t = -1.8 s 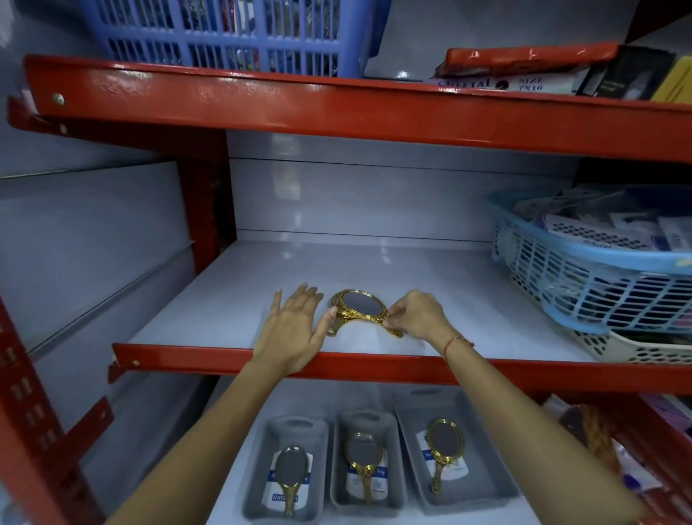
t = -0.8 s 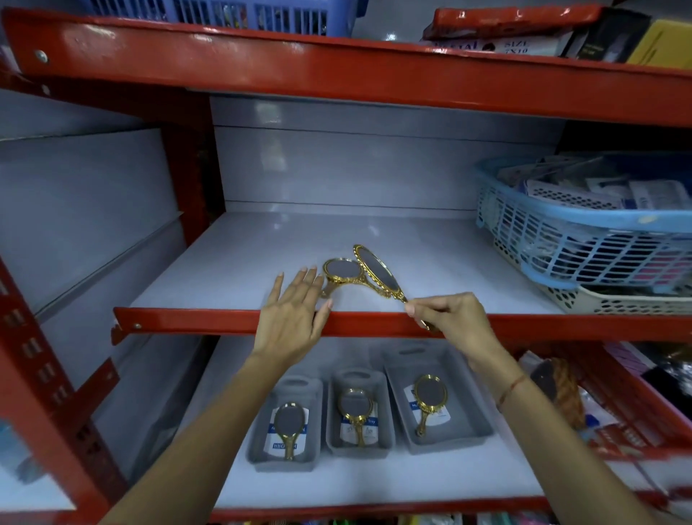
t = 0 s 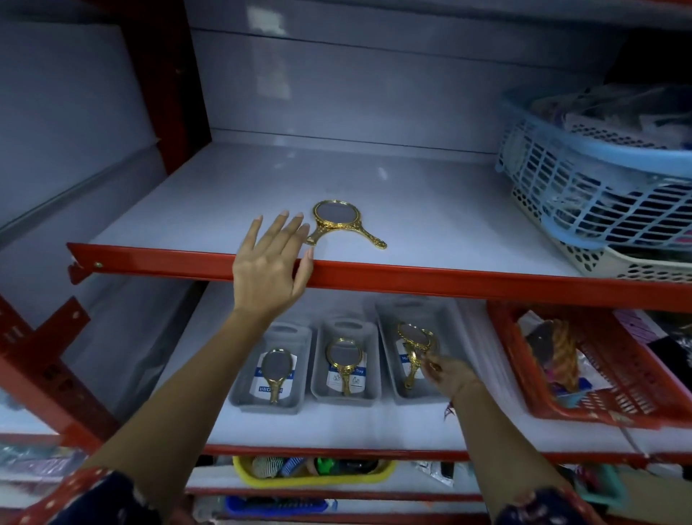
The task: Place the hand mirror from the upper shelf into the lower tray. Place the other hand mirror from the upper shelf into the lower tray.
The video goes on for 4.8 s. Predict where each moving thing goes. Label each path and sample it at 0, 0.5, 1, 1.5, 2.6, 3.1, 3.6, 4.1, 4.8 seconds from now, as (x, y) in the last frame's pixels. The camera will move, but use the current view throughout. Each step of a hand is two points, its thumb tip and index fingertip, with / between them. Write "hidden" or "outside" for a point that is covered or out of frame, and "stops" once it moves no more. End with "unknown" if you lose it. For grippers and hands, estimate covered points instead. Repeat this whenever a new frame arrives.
round gold hand mirror: (344, 219) (344, 219) (344, 219) (344, 219) (362, 197) (352, 341) (340, 348) (342, 353) (332, 358)

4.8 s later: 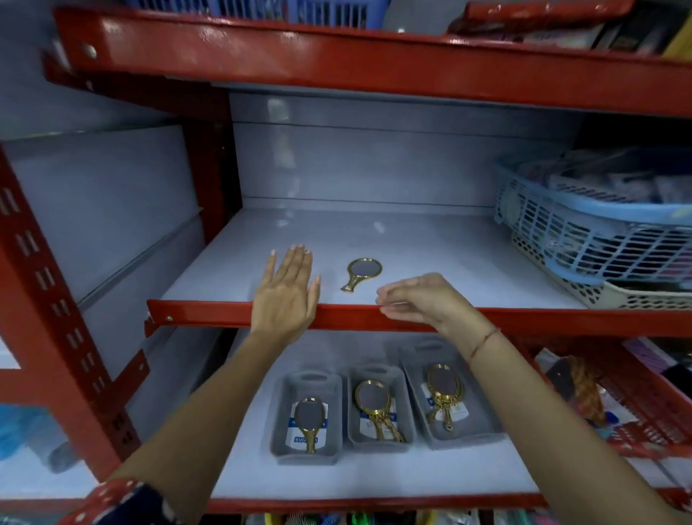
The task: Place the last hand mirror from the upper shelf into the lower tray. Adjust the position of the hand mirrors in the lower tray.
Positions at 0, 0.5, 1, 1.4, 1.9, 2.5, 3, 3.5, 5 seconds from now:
small oval gold hand mirror: (362, 271) (352, 266) (362, 266) (359, 295) (327, 375) (305, 409) (307, 413) (307, 412) (313, 424)
left hand: (314, 277)/(302, 256) (301, 279)/(293, 264) (303, 276)/(288, 310) (306, 295)/(299, 282) (299, 298)/(298, 276) (301, 296)/(300, 267) (304, 330)/(303, 292) (273, 384)/(305, 401) (357, 376)/(386, 401)
right hand: (380, 301)/(378, 297) (342, 281)/(360, 280) (375, 292)/(377, 289) (361, 350)/(355, 338) (329, 414)/(330, 406) (304, 438)/(303, 432) (324, 419)/(319, 424) (317, 389)/(309, 405) (387, 402)/(379, 408)

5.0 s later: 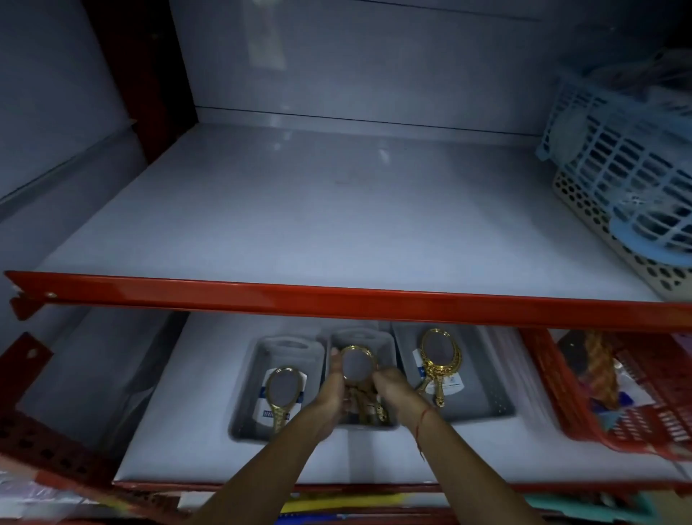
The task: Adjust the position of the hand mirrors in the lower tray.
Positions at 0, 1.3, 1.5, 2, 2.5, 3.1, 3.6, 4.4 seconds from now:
large ornate gold hand mirror: (437, 352) (437, 352) (438, 348) (439, 359) (434, 366) (440, 365) (444, 367) (448, 398)
left hand: (335, 350)/(369, 378) (370, 344)/(386, 368) (407, 332)/(421, 361) (433, 343)/(459, 382) (433, 362)/(467, 395) (436, 360)/(464, 393) (446, 365)/(458, 395) (359, 442)/(385, 421)
right hand: (370, 378)/(360, 385) (405, 361)/(397, 366) (442, 361)/(433, 365) (447, 376)/(442, 382) (457, 386)/(448, 390) (450, 393)/(453, 393) (454, 386)/(453, 393) (432, 445)/(422, 435)

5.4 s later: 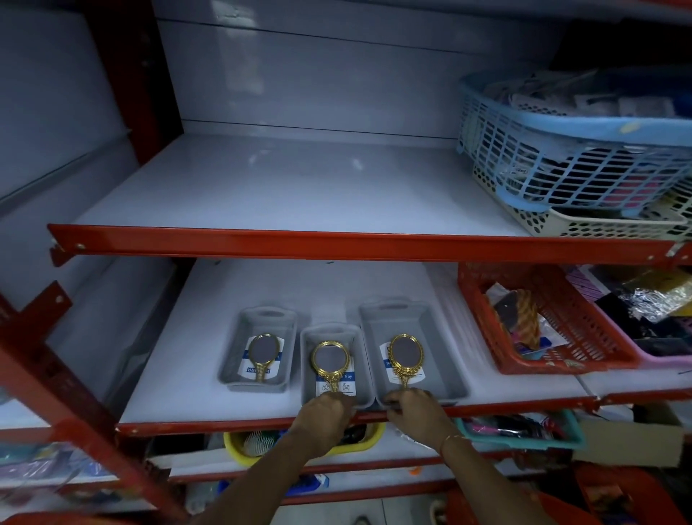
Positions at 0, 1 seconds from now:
small gray plastic tray: (261, 350) (262, 369)
left hand: (347, 406)/(352, 397) (275, 424)/(290, 390)
right hand: (388, 407)/(383, 400) (342, 404)/(339, 400)

